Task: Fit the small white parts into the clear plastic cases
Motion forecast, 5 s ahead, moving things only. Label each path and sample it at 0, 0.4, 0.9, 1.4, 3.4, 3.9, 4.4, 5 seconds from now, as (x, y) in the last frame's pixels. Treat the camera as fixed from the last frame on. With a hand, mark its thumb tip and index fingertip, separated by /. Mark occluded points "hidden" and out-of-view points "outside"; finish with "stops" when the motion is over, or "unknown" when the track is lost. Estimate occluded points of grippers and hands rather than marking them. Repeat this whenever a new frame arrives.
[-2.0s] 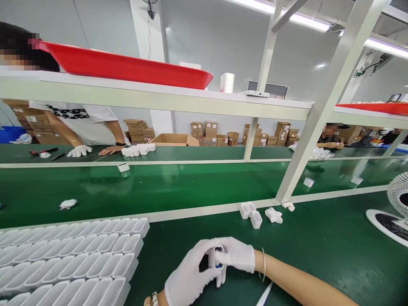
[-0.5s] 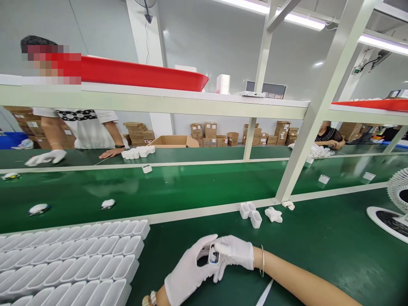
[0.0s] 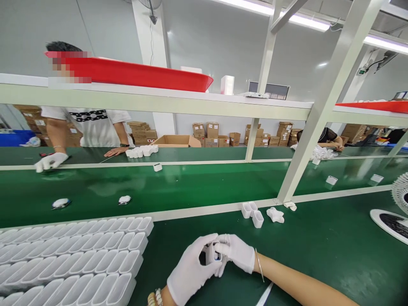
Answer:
translucent white plastic case: (212, 253) (211, 254) (213, 253) (213, 252) (243, 193) stops
translucent white plastic case: (246, 210) (246, 210) (246, 210) (246, 210) (216, 244) (214, 241) (211, 237) (211, 238)
small white part with circuit board: (216, 252) (216, 254) (217, 252) (217, 251) (242, 190) stops
small white part with circuit board: (124, 200) (124, 200) (124, 200) (124, 200) (124, 200) (167, 205) (193, 208) (215, 232)
left hand: (214, 261)/(217, 237) (215, 262)/(220, 239) (213, 261)/(217, 238) (214, 259)/(217, 237) (225, 254)/(226, 230) unknown
right hand: (214, 247)/(210, 254) (212, 246)/(209, 249) (217, 244)/(204, 253) (216, 242)/(205, 250) (212, 207)/(219, 210) unknown

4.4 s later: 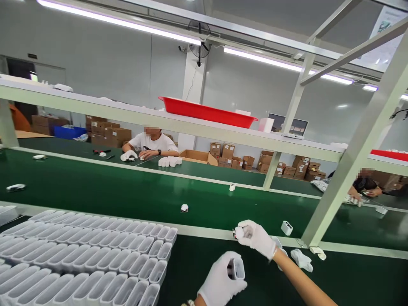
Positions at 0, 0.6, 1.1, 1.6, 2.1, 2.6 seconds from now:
translucent white plastic case: (237, 269) (241, 267) (241, 268) (241, 271) (245, 274) (255, 278)
small white part with circuit board: (239, 232) (259, 263) (255, 264) (255, 266) (255, 272) (260, 277)
left hand: (241, 285)/(241, 260) (236, 279)/(238, 260) (236, 280)/(240, 261) (235, 282)/(240, 266) (234, 287)/(242, 271) (242, 297)/(246, 276)
right hand: (234, 232)/(237, 227) (250, 274)/(254, 280) (246, 274)/(253, 285) (247, 277)/(257, 286) (247, 290)/(242, 286) (245, 284)/(230, 257)

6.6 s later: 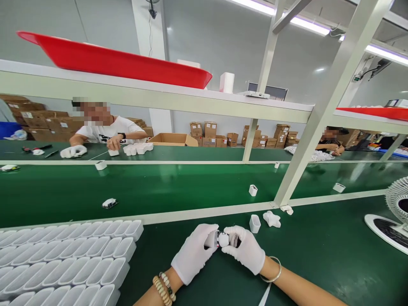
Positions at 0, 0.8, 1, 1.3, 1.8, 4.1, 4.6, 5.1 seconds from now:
translucent white plastic case: (212, 240) (212, 243) (212, 245) (219, 252) (227, 259) (258, 195) stops
translucent white plastic case: (254, 224) (254, 224) (254, 224) (254, 224) (254, 224) (211, 238) (210, 243) (206, 238)
small white part with circuit board: (223, 240) (222, 242) (221, 245) (226, 252) (229, 257) (259, 193) stops
small white part with circuit board: (109, 203) (109, 203) (109, 203) (109, 203) (109, 203) (109, 203) (167, 207) (214, 210)
left hand: (212, 245)/(217, 229) (212, 249)/(220, 237) (214, 252)/(221, 238) (221, 262)/(227, 245) (226, 267)/(230, 252) (217, 238)/(214, 225) (212, 255)/(213, 236) (211, 246)/(210, 228)
right hand: (223, 250)/(223, 232) (220, 254)/(219, 238) (220, 263)/(219, 226) (227, 276)/(214, 225) (227, 285)/(213, 226) (227, 287)/(215, 274) unknown

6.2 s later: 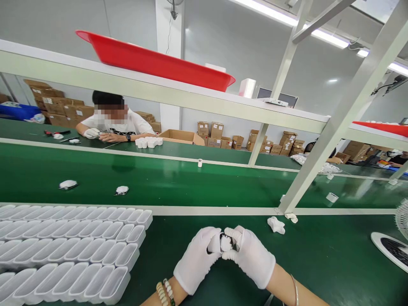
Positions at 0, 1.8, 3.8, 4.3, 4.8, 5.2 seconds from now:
translucent white plastic case: (215, 243) (225, 194) (309, 197) stops
translucent white plastic case: hidden hidden (166, 252) (175, 252) (179, 247) (180, 250)
small white part with circuit board: (226, 243) (222, 191) (248, 193) stops
small white part with circuit board: (122, 190) (122, 190) (188, 200) (202, 245) (201, 247) (199, 249)
left hand: (215, 250)/(221, 233) (215, 205)/(213, 198) (200, 250)/(200, 223) (195, 252)/(200, 235) (194, 253)/(201, 237) (195, 257)/(203, 240)
right hand: (223, 257)/(222, 242) (214, 244)/(205, 246) (195, 196)/(197, 195) (209, 255)/(205, 236) (214, 255)/(213, 255) (211, 263)/(214, 259)

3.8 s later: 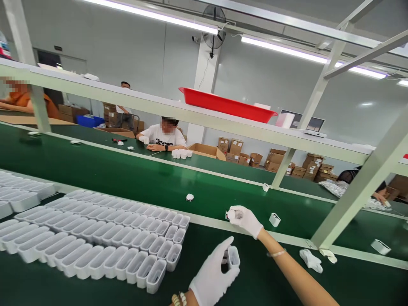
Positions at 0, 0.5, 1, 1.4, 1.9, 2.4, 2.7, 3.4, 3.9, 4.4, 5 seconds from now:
translucent white plastic case: (233, 257) (256, 255) (261, 252) (260, 254) (275, 269) (275, 269) (259, 232) (302, 213) stops
translucent white plastic case: hidden hidden hidden hidden hidden hidden hidden (203, 269) (232, 275) stops
small white part with circuit board: (231, 215) (256, 259) (260, 259) (261, 260) (271, 274) (270, 270) (259, 231) (303, 211) stops
small white part with circuit board: (190, 197) (190, 197) (190, 197) (190, 197) (190, 197) (190, 197) (190, 197) (236, 207) (261, 212) (252, 207) (254, 227)
left hand: (233, 269)/(230, 240) (228, 269)/(233, 252) (227, 270)/(236, 255) (228, 275)/(238, 259) (234, 295)/(247, 274) (233, 290)/(241, 269) (193, 267)/(205, 254) (201, 267)/(205, 260) (231, 288)/(231, 259) (232, 286)/(230, 256) (234, 285)/(229, 256)
right hand: (228, 212)/(228, 211) (244, 276)/(239, 255) (248, 278)/(248, 276) (245, 285)/(249, 282) outside/(224, 254) (234, 301)/(230, 249) (235, 239)/(233, 229) (244, 211)/(247, 207) (247, 210)/(248, 207) (239, 210)/(237, 208) (243, 248)/(236, 225)

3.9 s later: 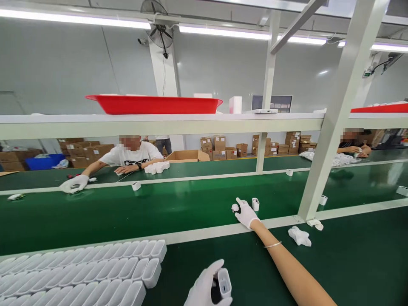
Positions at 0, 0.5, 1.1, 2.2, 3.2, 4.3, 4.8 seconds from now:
translucent white plastic case: (224, 282) (224, 282) (223, 281) (223, 282) (220, 291) hidden hidden
small white part with circuit board: (235, 207) (223, 210) (212, 240) (209, 254) (194, 262) (209, 283) (213, 286)
left hand: (224, 298)/(221, 265) (224, 296)/(219, 262) (224, 296)/(218, 263) (225, 297)/(221, 273) (200, 266)/(198, 245) unknown
right hand: (229, 206)/(231, 202) (215, 212)/(215, 210) (208, 264)/(202, 236) (203, 293)/(192, 245) (197, 266)/(187, 235) outside/(183, 285) outside

